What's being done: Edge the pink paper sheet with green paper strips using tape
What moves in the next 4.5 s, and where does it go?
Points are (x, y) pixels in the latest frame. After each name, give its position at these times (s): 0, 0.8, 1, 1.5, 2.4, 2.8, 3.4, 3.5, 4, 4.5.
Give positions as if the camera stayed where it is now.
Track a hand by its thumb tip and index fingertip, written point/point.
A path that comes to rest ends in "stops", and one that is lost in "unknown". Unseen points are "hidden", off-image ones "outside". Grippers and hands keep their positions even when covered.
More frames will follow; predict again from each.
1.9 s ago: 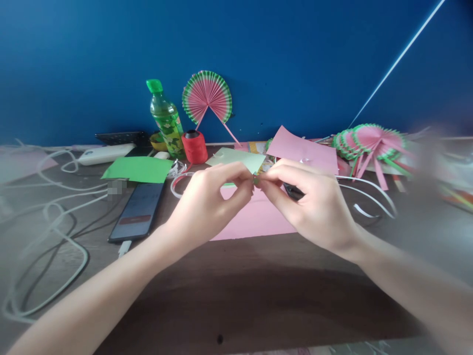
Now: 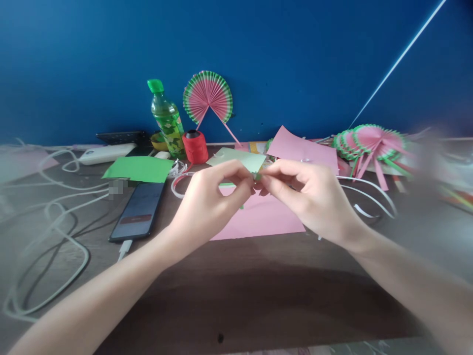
green paper strip: (254, 178) (253, 181) (251, 187) (239, 156) (252, 166) (248, 178) (249, 182) (251, 184) (259, 197) (262, 208)
left hand: (246, 184)/(256, 192) (243, 186)/(251, 195) (241, 184)/(249, 193) (199, 160)/(203, 168) (242, 175)/(241, 159) (239, 170)/(241, 168) (224, 164)/(222, 161) (223, 169)/(221, 166) (229, 191)/(225, 192) (232, 203)/(237, 206)
right hand: (263, 180)/(255, 188) (262, 185)/(260, 197) (262, 181)/(258, 192) (280, 151)/(274, 158) (272, 155)/(262, 166) (263, 170)/(251, 167) (265, 194)/(265, 199) (267, 195)/(270, 198) (275, 203)/(280, 204) (275, 211)/(280, 213)

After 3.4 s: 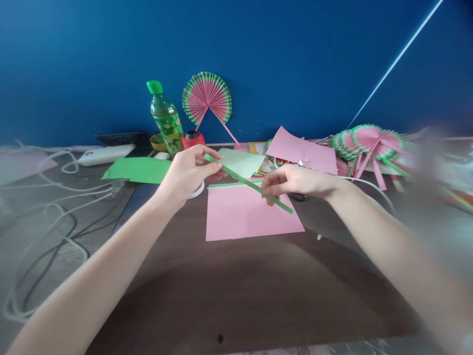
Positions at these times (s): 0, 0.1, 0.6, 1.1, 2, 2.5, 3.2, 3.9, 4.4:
green paper strip: (248, 182) (250, 185) (258, 198) (261, 209) (253, 225) (256, 233) stops
left hand: (223, 165)/(221, 161) (222, 170)/(220, 167) (228, 192)/(224, 193) (231, 204)/(236, 206) (227, 226)/(224, 229) (226, 232)/(223, 235) stops
right hand: (264, 194)/(264, 199) (266, 195)/(268, 199) (274, 203)/(279, 205) (274, 211)/(279, 214) (272, 223)/(279, 224) (271, 235)/(283, 229) stops

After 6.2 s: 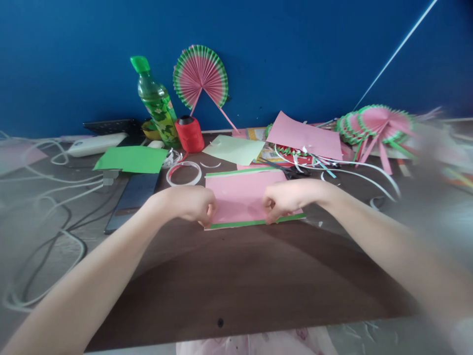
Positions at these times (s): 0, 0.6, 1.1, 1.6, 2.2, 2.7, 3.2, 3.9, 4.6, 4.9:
left hand: (209, 225)/(204, 225) (208, 226)/(201, 224) (226, 226)/(213, 222) (259, 218)/(258, 204) (256, 217)/(266, 197) (255, 217)/(265, 196) (256, 220)/(265, 197) (255, 220)/(266, 197) (255, 219)/(264, 196) (257, 221)/(261, 194)
right hand: (268, 226)/(279, 219) (269, 225)/(279, 221) (269, 224)/(279, 220) (269, 223)/(280, 219) (278, 221)/(287, 216) (279, 219)/(288, 214) (280, 217)/(290, 213) (290, 213)/(297, 214) (283, 210)/(297, 205) (255, 218)/(270, 208)

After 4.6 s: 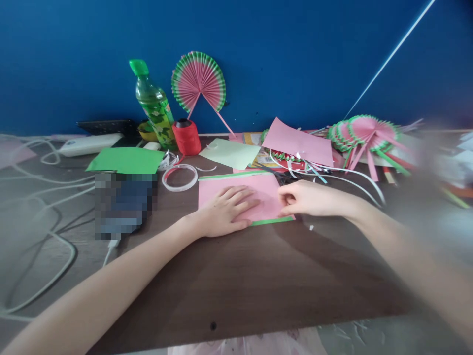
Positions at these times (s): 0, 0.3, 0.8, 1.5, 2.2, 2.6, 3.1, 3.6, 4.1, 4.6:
green paper strip: (254, 223) (254, 224) (248, 224) (249, 226) (244, 226) stops
pale green paper sheet: (231, 153) (231, 153) (231, 153) (231, 153) (231, 153) (230, 149) (227, 131) (217, 155) stops
black-handled scissors: (285, 177) (285, 177) (285, 177) (285, 177) (285, 177) (285, 177) (285, 177) (285, 177) (291, 179) (300, 175)
left hand: (250, 223)/(259, 201) (252, 225)/(256, 198) (242, 226)/(255, 197) (208, 230)/(229, 186) (230, 197)/(234, 178) (230, 198)/(232, 179) (220, 161)/(226, 161) (214, 169)/(214, 165) stops
right hand: (277, 215)/(290, 210) (250, 222)/(265, 212) (276, 221)/(283, 208) (279, 222)/(287, 210) (267, 162)/(263, 158) (253, 148)/(249, 146) (261, 161)/(252, 145) (291, 175)/(281, 169) (297, 185)/(289, 172) (312, 180)/(306, 160)

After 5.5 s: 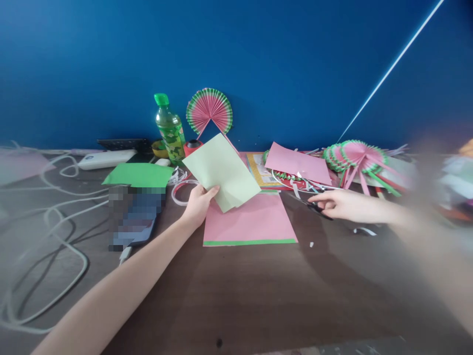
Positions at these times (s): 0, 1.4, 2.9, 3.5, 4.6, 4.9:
black-handled scissors: (312, 205) (266, 194) (265, 193) (266, 193) (268, 194) (270, 196)
right hand: (323, 211)/(306, 204) (262, 204)/(257, 195) (262, 203)/(258, 198) (263, 203)/(257, 195) stops

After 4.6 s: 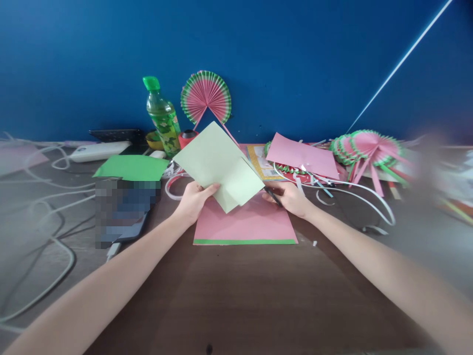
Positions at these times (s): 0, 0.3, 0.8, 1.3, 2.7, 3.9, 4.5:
pale green paper sheet: (219, 167) (221, 168) (232, 179) (232, 178) (244, 188) (246, 199) (246, 201)
left hand: (220, 184)/(220, 179) (222, 186)/(222, 180) (231, 195)/(232, 190) (231, 195)/(232, 189) (230, 194)/(233, 199) (231, 192)/(236, 193) (232, 192)/(237, 192)

